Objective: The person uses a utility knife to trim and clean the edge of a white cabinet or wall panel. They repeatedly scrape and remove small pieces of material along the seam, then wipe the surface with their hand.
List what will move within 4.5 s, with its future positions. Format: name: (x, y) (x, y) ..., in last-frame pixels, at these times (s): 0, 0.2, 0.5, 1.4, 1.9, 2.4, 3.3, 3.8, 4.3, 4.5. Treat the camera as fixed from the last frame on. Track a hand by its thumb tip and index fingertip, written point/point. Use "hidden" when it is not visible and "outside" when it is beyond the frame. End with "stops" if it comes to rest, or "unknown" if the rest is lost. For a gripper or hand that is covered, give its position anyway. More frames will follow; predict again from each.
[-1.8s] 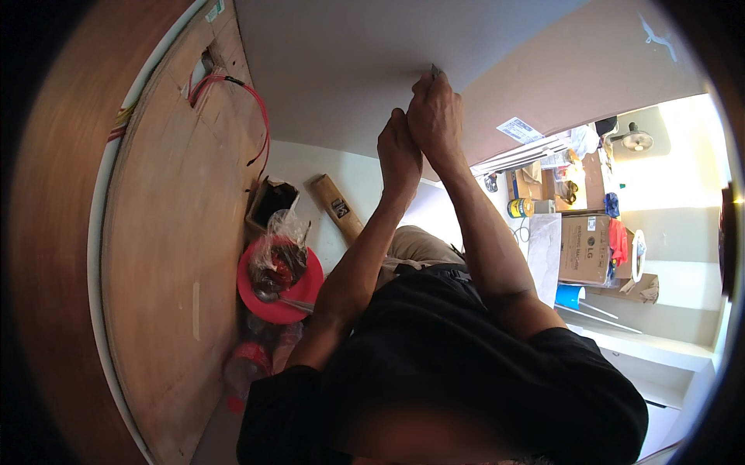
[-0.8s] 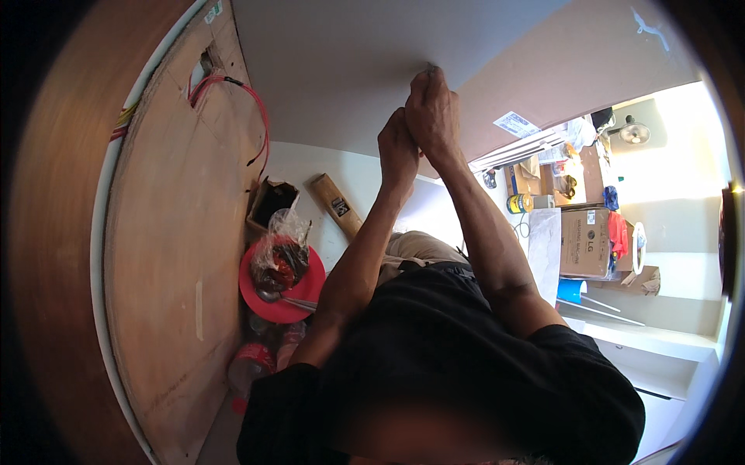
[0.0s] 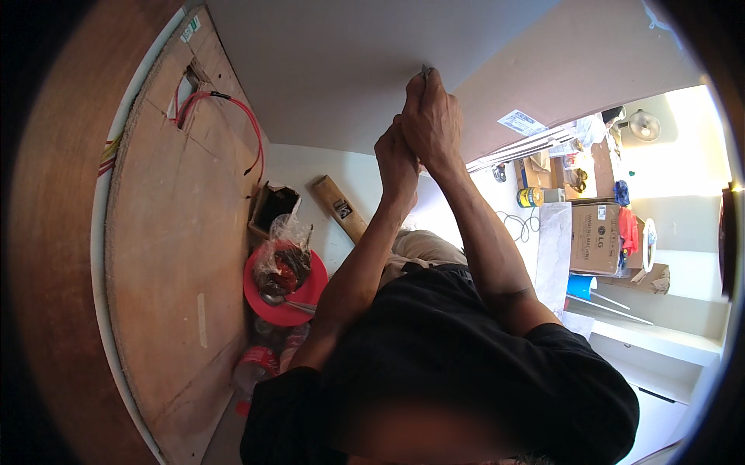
orange utility knife: (425, 81) (425, 80) (425, 81) (430, 83) (431, 85) (425, 107) (442, 94) (432, 86) (429, 82) (432, 79)
left hand: (399, 121)/(419, 133) (399, 119)/(418, 132) (399, 118)/(418, 131) (396, 121)/(418, 128) (402, 120)/(414, 127) (378, 114)/(387, 120) (408, 65)/(414, 75) (411, 82)/(417, 85) (412, 77)/(426, 83) (414, 74)/(429, 82)
right hand: (414, 80)/(419, 87) (415, 78)/(419, 87) (414, 79)/(420, 86) (416, 83)/(426, 91) (412, 86)/(423, 86) (413, 111)/(419, 109) (434, 95)/(441, 95) (422, 86)/(438, 93) (427, 83)/(443, 93) (429, 85)/(445, 89)

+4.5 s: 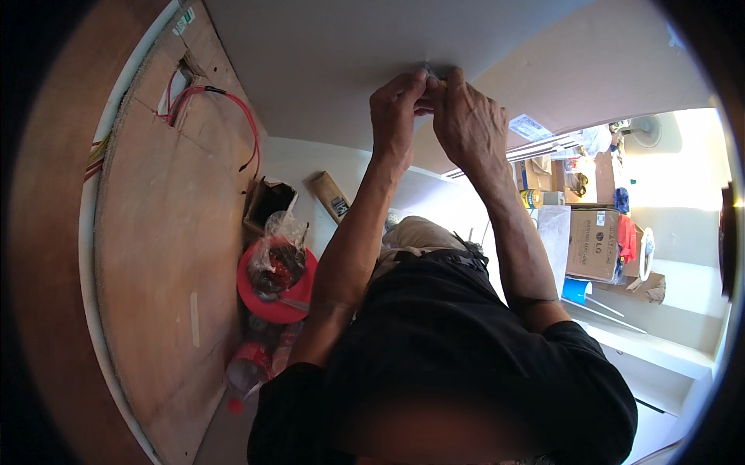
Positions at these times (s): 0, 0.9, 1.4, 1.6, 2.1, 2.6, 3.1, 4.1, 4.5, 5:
orange utility knife: (438, 79) (443, 76) (448, 78) (453, 78) (450, 77) (452, 86) (454, 89) (453, 79) (459, 106) (471, 101)
left hand: (419, 73)/(435, 82) (427, 72)/(439, 79) (431, 71)/(444, 76) (435, 74)/(447, 82) (436, 77)/(447, 82) (436, 79)/(446, 84) (437, 82)/(446, 85) (439, 76)/(448, 82) (446, 107)/(447, 98) (439, 89)/(432, 72)
right hand: (435, 85)/(451, 90) (437, 83)/(450, 81) (442, 89)/(452, 88) (450, 86)/(454, 81) (443, 87)/(453, 77) (447, 96)/(460, 97) (447, 97)/(460, 96) (450, 90)/(461, 87) (453, 109)/(455, 111) (458, 103)/(463, 101)

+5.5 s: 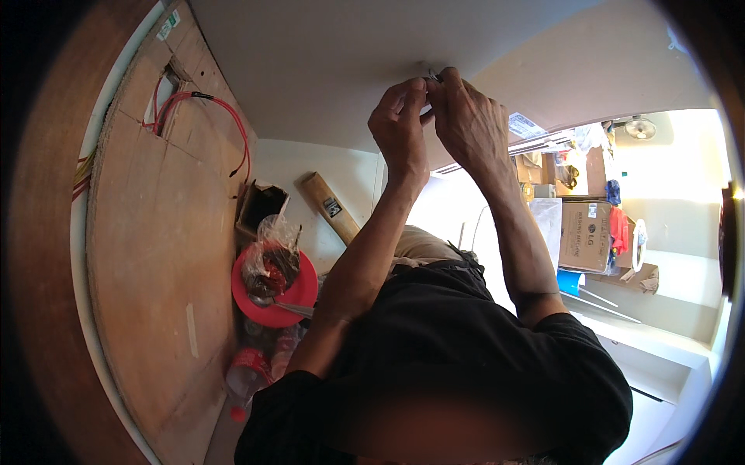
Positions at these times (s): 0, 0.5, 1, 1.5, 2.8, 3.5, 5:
orange utility knife: (436, 80) (441, 81) (441, 82) (437, 80) (444, 82) (443, 75) (460, 104)
left hand: (417, 81)/(424, 82) (422, 77)/(431, 82) (426, 77)/(431, 78) (425, 78)/(430, 80) (427, 77)/(437, 88) (427, 70)/(437, 75) (417, 75)/(427, 83)
right hand: (433, 90)/(444, 89) (432, 88)/(446, 90) (433, 89)/(444, 88) (430, 89)/(444, 88) (446, 95)/(457, 91) (452, 97)/(456, 82) (444, 109)/(458, 107)

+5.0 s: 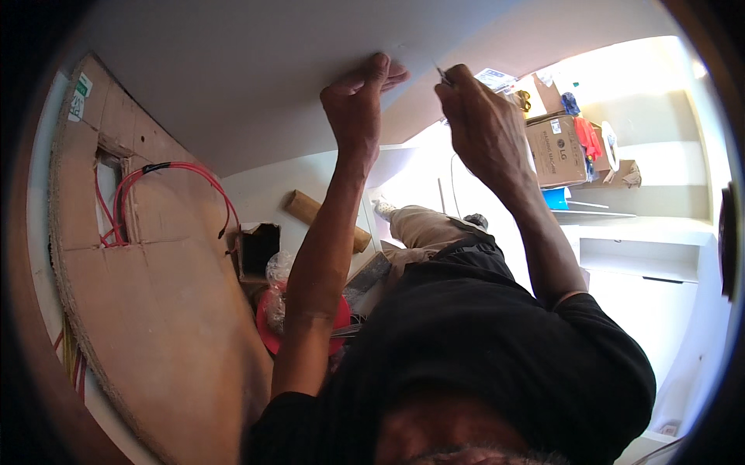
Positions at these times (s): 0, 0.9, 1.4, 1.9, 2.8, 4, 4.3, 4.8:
orange utility knife: (447, 80) (423, 57) (424, 58) (425, 59) (427, 64) (416, 59) (415, 59) (418, 65)
left hand: (387, 59)/(395, 63) (409, 55)/(415, 60) (409, 56)/(417, 60) (410, 54)/(418, 58) (413, 71)/(415, 68) (383, 56)/(388, 56) (380, 62)/(384, 58) (395, 117)/(409, 134)
right hand: (433, 90)/(444, 83) (421, 72)/(431, 59) (422, 71)/(433, 57) (421, 66)/(439, 60) (420, 69)/(432, 61) (406, 63)/(409, 68) (402, 63)/(405, 65) (401, 71)/(406, 68)

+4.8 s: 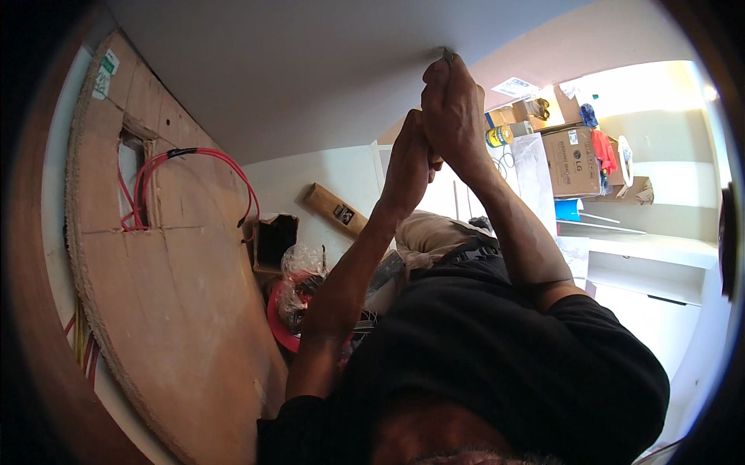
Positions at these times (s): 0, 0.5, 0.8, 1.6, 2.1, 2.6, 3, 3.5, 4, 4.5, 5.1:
orange utility knife: (447, 70) (448, 67) (447, 67) (446, 67) (438, 69) (452, 70) (463, 93) (446, 71) stops
left hand: (421, 120)/(434, 137) (421, 119)/(436, 134) (428, 128)/(439, 141) (422, 120)/(439, 132) (405, 112)/(423, 126) (437, 115)/(429, 111) (407, 62)/(397, 59) (396, 68)/(388, 62) stops
right hand: (430, 74)/(435, 71) (434, 67)/(431, 70) (431, 71)/(430, 73) (429, 86)/(439, 82) (424, 78)/(428, 82) (442, 83)/(442, 82) (448, 73)/(453, 78) (438, 69)/(438, 72) stops

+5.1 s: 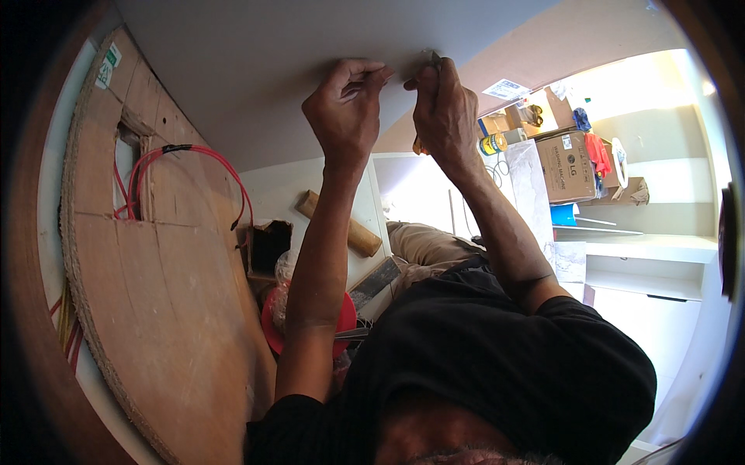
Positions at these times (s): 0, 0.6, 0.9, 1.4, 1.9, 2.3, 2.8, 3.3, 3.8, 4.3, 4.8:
orange utility knife: (434, 70) (435, 106) (424, 91) (432, 94) (439, 101) (431, 80) (428, 71) (429, 72) (422, 76) (431, 87) (440, 79)
left hand: (387, 73)/(380, 65) (387, 73)/(380, 71) (382, 80)/(374, 76) (417, 118)/(435, 136) (440, 129)/(435, 130) (423, 119)/(428, 128) (408, 105)/(423, 126) (408, 112)/(423, 129) (403, 108)/(399, 105) (401, 76)/(390, 64) (404, 66)/(395, 55)
right hand: (423, 71)/(426, 74) (422, 75)/(431, 77) (414, 78)/(426, 73) (416, 83)/(429, 77) (421, 88)/(432, 90) (415, 90)/(427, 81) (410, 97)/(422, 85) (412, 82)/(424, 84) (413, 78)/(419, 81) (432, 85)/(430, 94) (436, 87)/(441, 82)

